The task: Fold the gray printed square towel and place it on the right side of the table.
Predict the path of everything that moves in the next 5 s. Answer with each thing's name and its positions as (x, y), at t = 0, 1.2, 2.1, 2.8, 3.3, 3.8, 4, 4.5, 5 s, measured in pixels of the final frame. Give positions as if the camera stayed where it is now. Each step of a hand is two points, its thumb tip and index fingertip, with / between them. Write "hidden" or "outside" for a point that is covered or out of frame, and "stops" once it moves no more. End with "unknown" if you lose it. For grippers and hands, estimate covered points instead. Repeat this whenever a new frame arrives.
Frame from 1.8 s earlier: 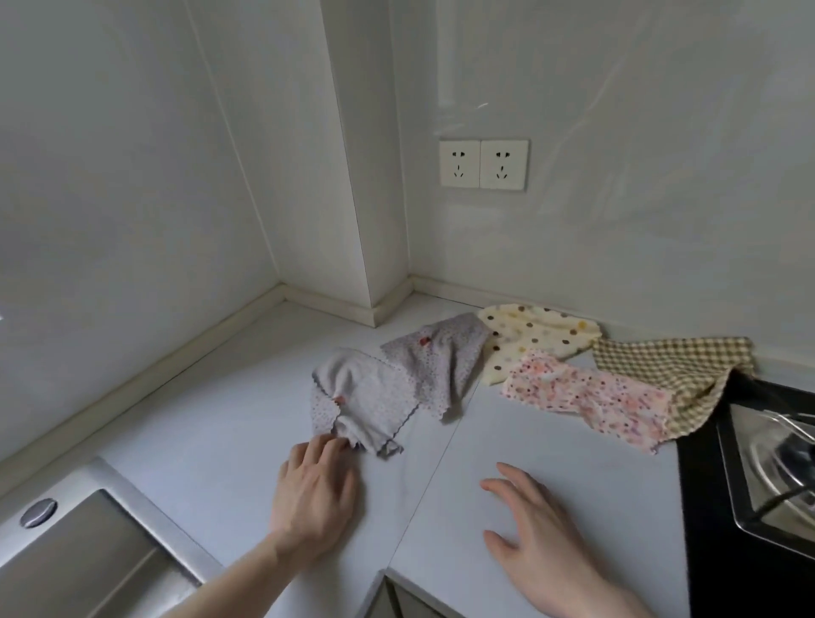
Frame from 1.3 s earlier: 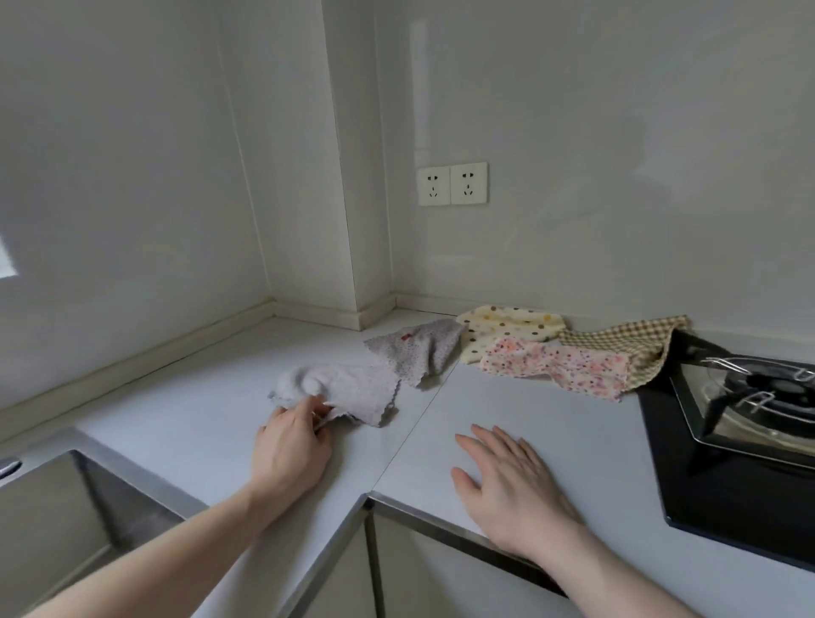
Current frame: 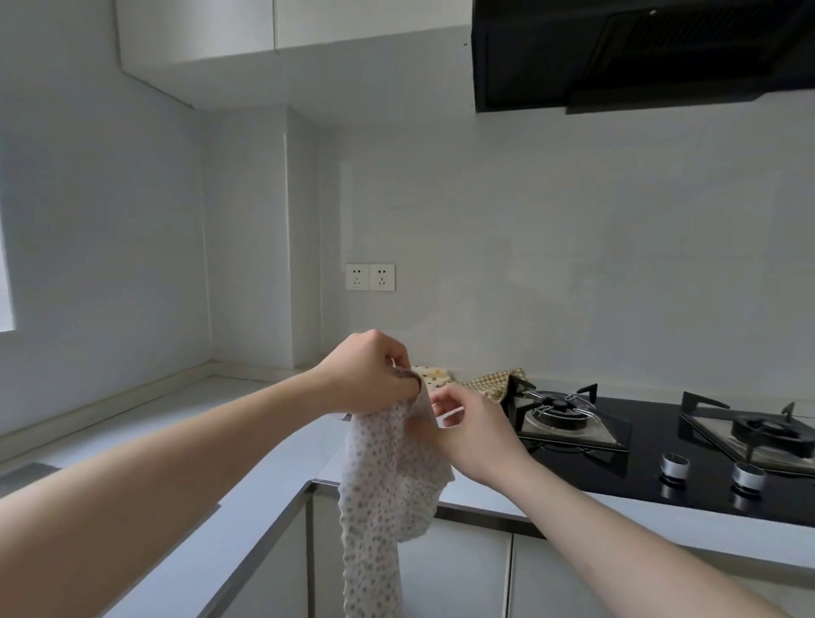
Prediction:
gray printed square towel: (388, 478) (430, 468) (439, 462) (435, 462) (443, 468) (445, 462) (430, 459) (411, 466) (416, 462)
left hand: (411, 379)/(399, 383) (384, 401)/(375, 416) (395, 424)/(396, 427) (384, 435)/(382, 442) (396, 449)/(386, 434) (386, 444)/(385, 440) (376, 434)/(383, 432) (372, 432)/(382, 430) (395, 448)/(384, 428)
right hand: (405, 418)/(424, 411) (477, 408)/(477, 411) (483, 437)/(475, 438) (480, 455)/(482, 456) (478, 444)/(494, 436) (477, 426)/(482, 422) (451, 416)/(459, 406) (399, 433)/(409, 416) (425, 436)/(443, 437)

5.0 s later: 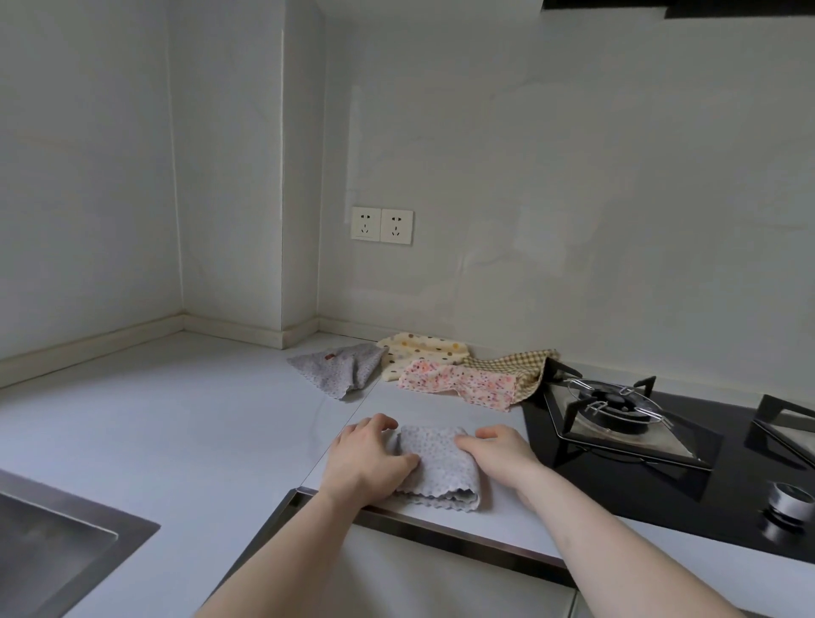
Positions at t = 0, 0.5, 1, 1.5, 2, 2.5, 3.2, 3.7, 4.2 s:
gray printed square towel: (437, 466) (436, 474) (436, 469) (437, 449) (433, 449) (439, 437) (560, 235) outside hidden
left hand: (413, 451)/(397, 419) (411, 444)/(404, 419) (401, 440)/(409, 444) (400, 442)/(408, 440) (398, 431)/(395, 448) (413, 435)/(395, 414) (464, 380)/(447, 367) (777, 294)/(757, 303) outside
right hand: (455, 436)/(474, 436) (448, 461)/(462, 449) (450, 453)/(455, 442) (466, 453)/(457, 447) (451, 451)/(459, 469) (447, 457)/(452, 441) (534, 415)/(523, 394) outside outside

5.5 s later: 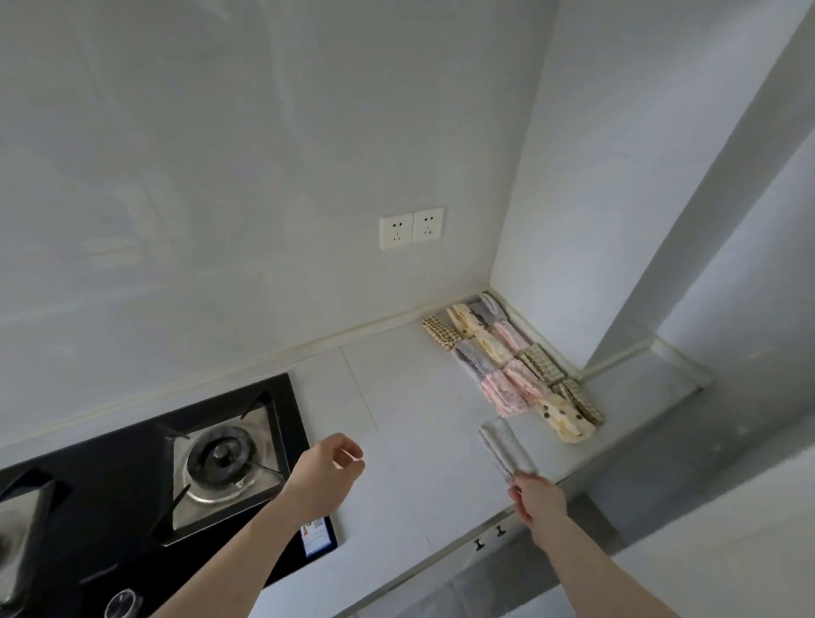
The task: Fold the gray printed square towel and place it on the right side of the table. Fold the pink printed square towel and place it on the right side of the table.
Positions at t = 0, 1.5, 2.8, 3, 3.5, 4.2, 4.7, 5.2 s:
gray printed square towel: (508, 450) (532, 453) hidden hidden hidden hidden hidden hidden
left hand: (361, 462)/(361, 460) outside unknown
right hand: (515, 478)/(514, 485) (272, 521)/(264, 514) outside outside outside outside outside outside

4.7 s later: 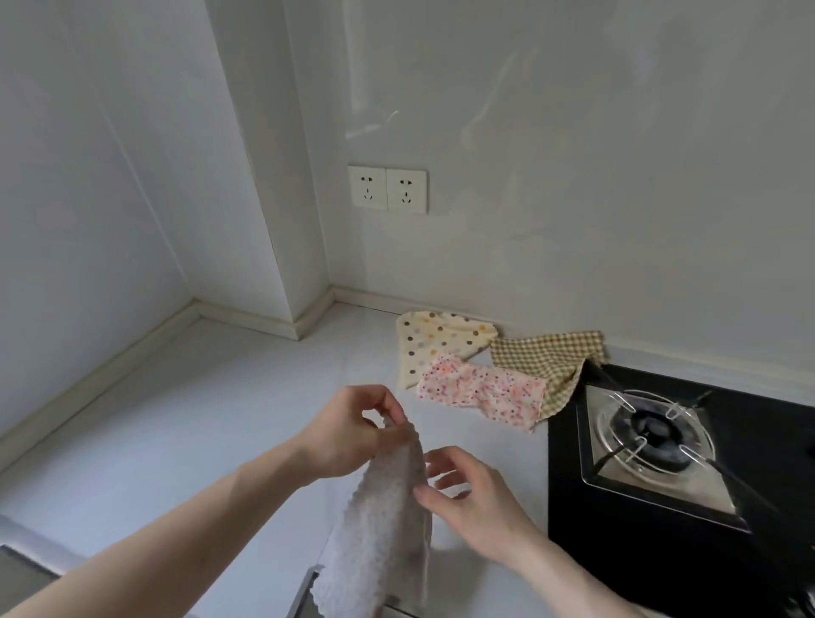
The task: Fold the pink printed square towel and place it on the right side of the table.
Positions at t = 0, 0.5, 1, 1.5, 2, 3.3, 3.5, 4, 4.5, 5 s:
gray printed square towel: (378, 529) (381, 522) (407, 531) (406, 615) (436, 578) (462, 478) (459, 491) (452, 509) (460, 504) (465, 494)
left hand: (411, 429)/(399, 430) (381, 493)/(380, 482) (370, 592)/(388, 591) outside outside (391, 463)/(401, 462) (385, 484)/(396, 475) (369, 564)/(382, 548) (397, 544)/(396, 512) (423, 542)/(409, 485)
right hand: (414, 488)/(421, 468) (407, 562)/(428, 534) (458, 608)/(461, 617) outside outside (554, 492)/(543, 489) (546, 529)/(543, 536) outside (533, 591)/(535, 579) (528, 549)/(533, 523)

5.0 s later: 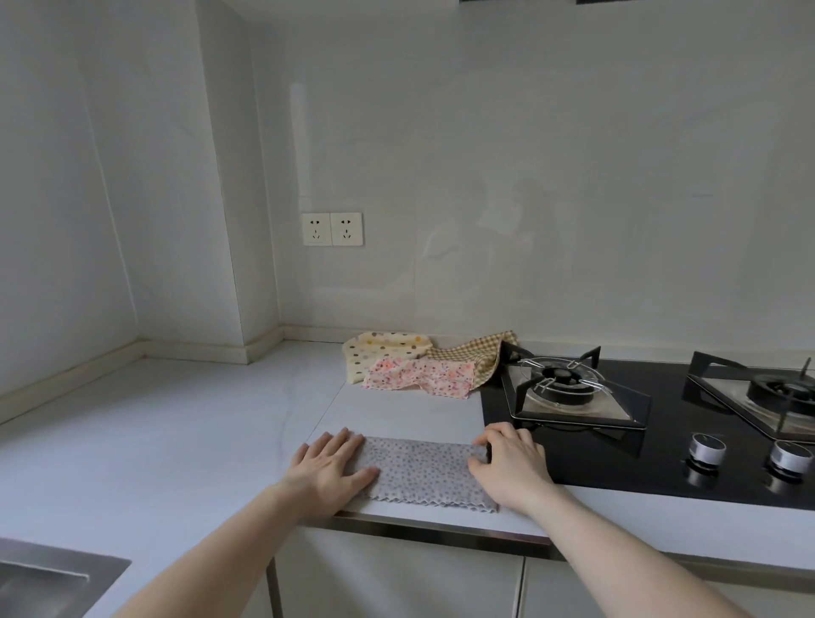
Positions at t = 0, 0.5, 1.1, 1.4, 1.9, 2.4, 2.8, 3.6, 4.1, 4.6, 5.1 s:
gray printed square towel: (418, 473) (420, 465) (406, 462) (395, 468) (398, 461) (394, 467) (390, 464) (382, 449) (381, 452) (383, 449) (375, 448)
left hand: (375, 463)/(360, 429) (359, 456)/(355, 439) (351, 456)/(354, 440) (349, 453)/(354, 439) (378, 458)/(356, 441) (371, 447)/(359, 437) (356, 448)/(352, 447) (347, 447)/(355, 446) (355, 448)/(348, 464) (364, 452)/(358, 435) (360, 450)/(347, 449)
right hand: (470, 451)/(473, 439) (478, 437)/(484, 433) (425, 410)/(430, 389) (380, 436)/(387, 407) (422, 426)/(429, 409) (408, 455)/(402, 440) (410, 450)/(408, 432) (422, 444)/(415, 441) (416, 440)/(422, 460) (404, 450)/(407, 422) (402, 458)/(403, 440)

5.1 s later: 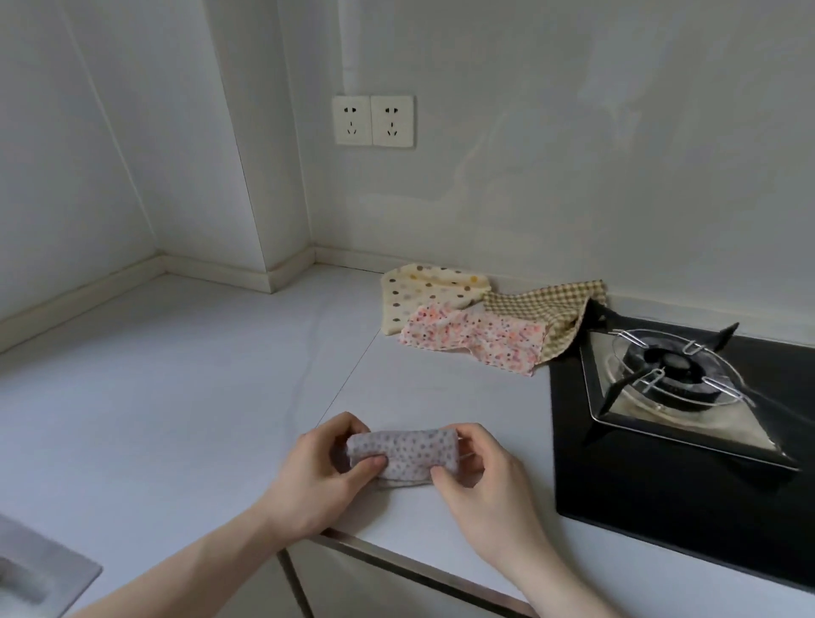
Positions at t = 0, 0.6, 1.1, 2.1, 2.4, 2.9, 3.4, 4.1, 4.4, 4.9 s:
gray printed square towel: (402, 456) (632, 391) hidden hidden hidden outside outside outside outside outside
left hand: (383, 458)/(367, 452) (513, 369)/(452, 372) unknown
right hand: (437, 475)/(441, 451) (685, 526)/(660, 529) unknown

